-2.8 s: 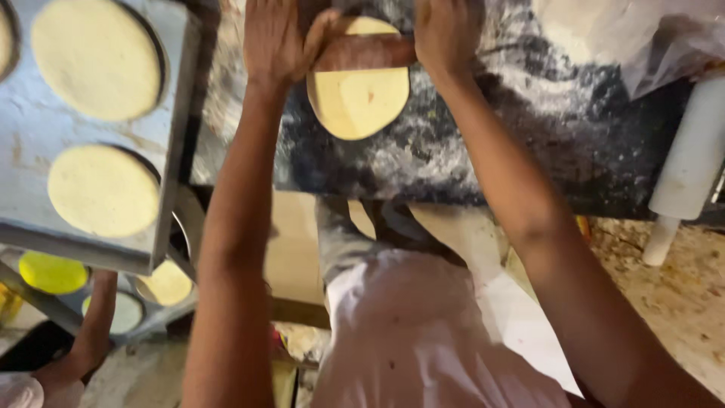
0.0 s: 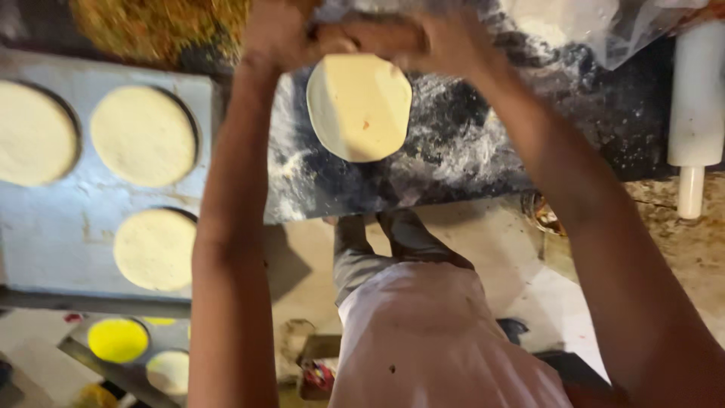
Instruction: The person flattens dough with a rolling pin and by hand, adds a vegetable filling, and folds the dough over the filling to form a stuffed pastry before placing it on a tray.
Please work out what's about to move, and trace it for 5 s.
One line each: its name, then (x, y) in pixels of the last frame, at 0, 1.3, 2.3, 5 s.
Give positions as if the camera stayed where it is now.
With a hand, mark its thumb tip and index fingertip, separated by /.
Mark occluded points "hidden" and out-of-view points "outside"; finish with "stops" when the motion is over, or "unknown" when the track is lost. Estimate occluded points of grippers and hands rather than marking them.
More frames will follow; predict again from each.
wooden rolling pin: (372, 37) (516, 55) stops
round piece of dough: (359, 107) (394, 113) (326, 51) (364, 117)
left hand: (358, 46)/outside (427, 90)/(421, 78) (340, 59)/(324, 36) outside
right hand: (407, 82)/(431, 52) (543, 26)/(546, 22) (399, 78)/(412, 33) unknown

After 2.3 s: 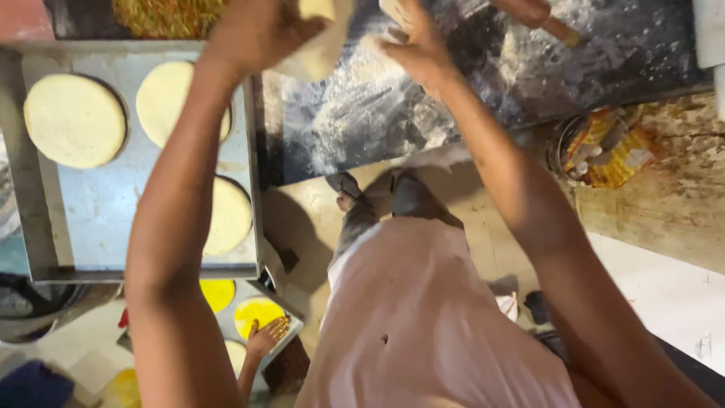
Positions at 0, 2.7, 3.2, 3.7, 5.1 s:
round piece of dough: (317, 34) (361, 94) stops
left hand: (319, 29)/(302, 10) outside (42, 87)/(11, 75) (188, 76)/(197, 39) (341, 58)/(342, 33)

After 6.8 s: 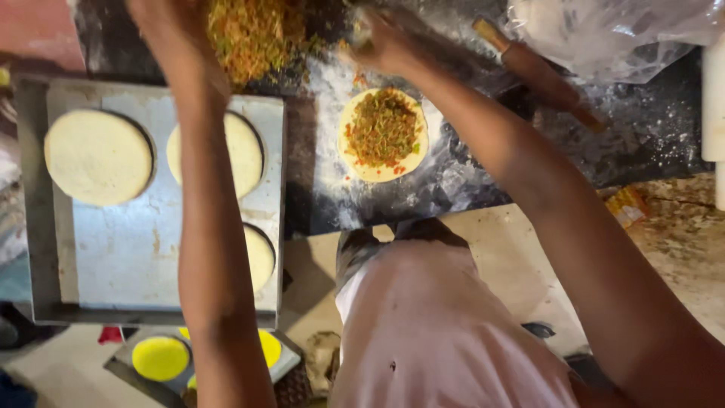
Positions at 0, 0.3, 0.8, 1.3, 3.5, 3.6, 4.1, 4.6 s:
round piece of dough: (383, 135) (383, 135) (416, 161) (414, 167) (392, 162) (395, 148) (413, 158) (409, 177)
handful of vegetable filling: (383, 128) (383, 128) (383, 128) (403, 140) (383, 114) (385, 109) (403, 114) (390, 176)
left hand: (206, 1)/outside (340, 142)/(340, 133) (368, 142)/(361, 145) (365, 140)/(368, 136) (380, 134)/(376, 128) (382, 134)/(376, 128) (387, 135)/(388, 125) (386, 134)/(388, 123)
right hand: (335, 52)/(352, 1) (333, 26)/(340, 10) (440, 145)/(440, 140) (442, 128)/(439, 120) unknown

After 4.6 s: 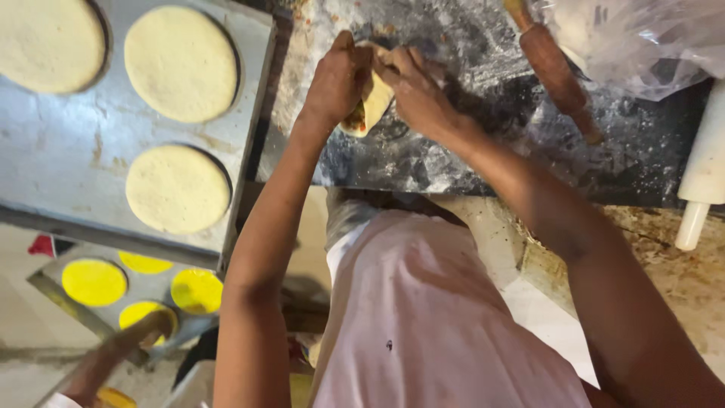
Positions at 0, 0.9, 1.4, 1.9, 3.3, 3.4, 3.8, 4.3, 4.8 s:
round piece of dough: (370, 91) (352, 100) (340, 90) (333, 91) (360, 100) (363, 98) (357, 99) (357, 100) (350, 98)
handful of vegetable filling: (356, 116) (339, 116) (335, 109) (330, 106) (369, 101) (370, 98) hidden hidden hidden
left hand: (361, 69)/(366, 56) (351, 70)/(350, 67) (341, 56)/(345, 46) (315, 70)/(334, 43) (348, 95)/(365, 76) (349, 94)/(367, 73) (350, 99)/(371, 75) (355, 103)/(369, 89) (350, 95)/(363, 66)
right hand: (405, 81)/(371, 65) (369, 84)/(362, 74) (350, 73)/(343, 64) (341, 66)/(335, 58) (391, 106)/(378, 86) (387, 102)/(383, 85) (371, 126)/(357, 93) (373, 120)/(381, 107) (362, 104)/(359, 91)

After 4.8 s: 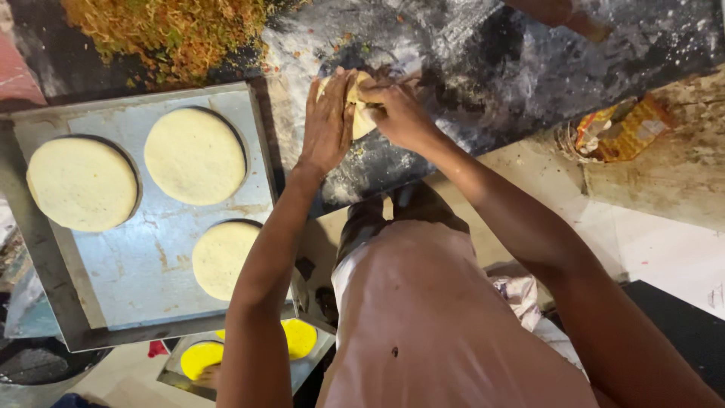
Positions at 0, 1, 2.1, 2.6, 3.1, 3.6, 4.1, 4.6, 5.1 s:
round piece of dough: (352, 104) (350, 103) (321, 101) (222, 192) (266, 198) (393, 60) (392, 66) (375, 64) (373, 58)
left hand: (351, 101)/(350, 70) (320, 111)/(291, 78) (304, 116)/(309, 93) (195, 213)/(202, 173) (234, 215)/(246, 177) (329, 76)/(337, 56) (325, 100)/(337, 72) (303, 94)/(312, 67) (337, 118)/(338, 92)
right hand: (366, 103)/(357, 93) (340, 112)/(341, 96) (386, 33)/(389, 3) (267, 58)/(240, 23) (273, 6)/(276, 5) (402, 61)/(394, 9) (351, 9)/outside (383, 31)/outside (344, 4)/outside

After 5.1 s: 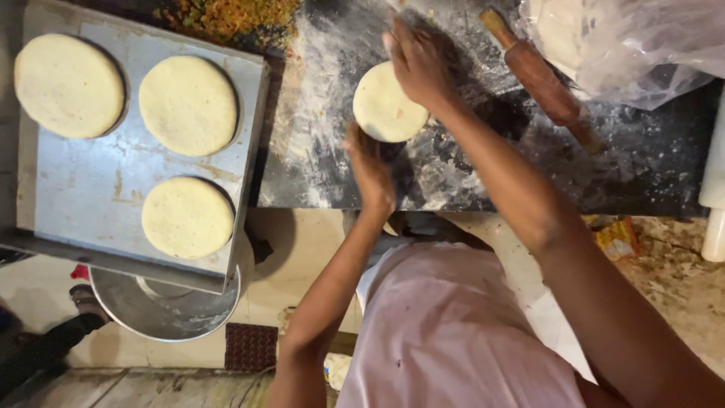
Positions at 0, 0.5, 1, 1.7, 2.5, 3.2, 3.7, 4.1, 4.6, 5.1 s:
round piece of dough: (391, 102) (387, 105) (372, 105) (372, 105) (370, 111) (369, 115) (376, 114) (377, 113) (367, 117) (369, 117)
left hand: (338, 141)/(348, 117) (318, 118)/(347, 92) (334, 141)/(350, 119) (331, 137)/(351, 116) (296, 139)/(324, 110) (301, 88)/(333, 71) (301, 140)/(322, 104) (318, 165)/(330, 135) (283, 144)/(313, 115) (324, 176)/(336, 152)
right hand: (384, 46)/(399, 18) (368, 73)/(388, 25) (349, 71)/(357, 44) (329, 70)/(346, 18) (337, 64)/(360, 16) (360, 67)/(386, 19) (342, 75)/(352, 30) (331, 56)/(330, 16) (354, 72)/(369, 20) (337, 69)/(341, 36)

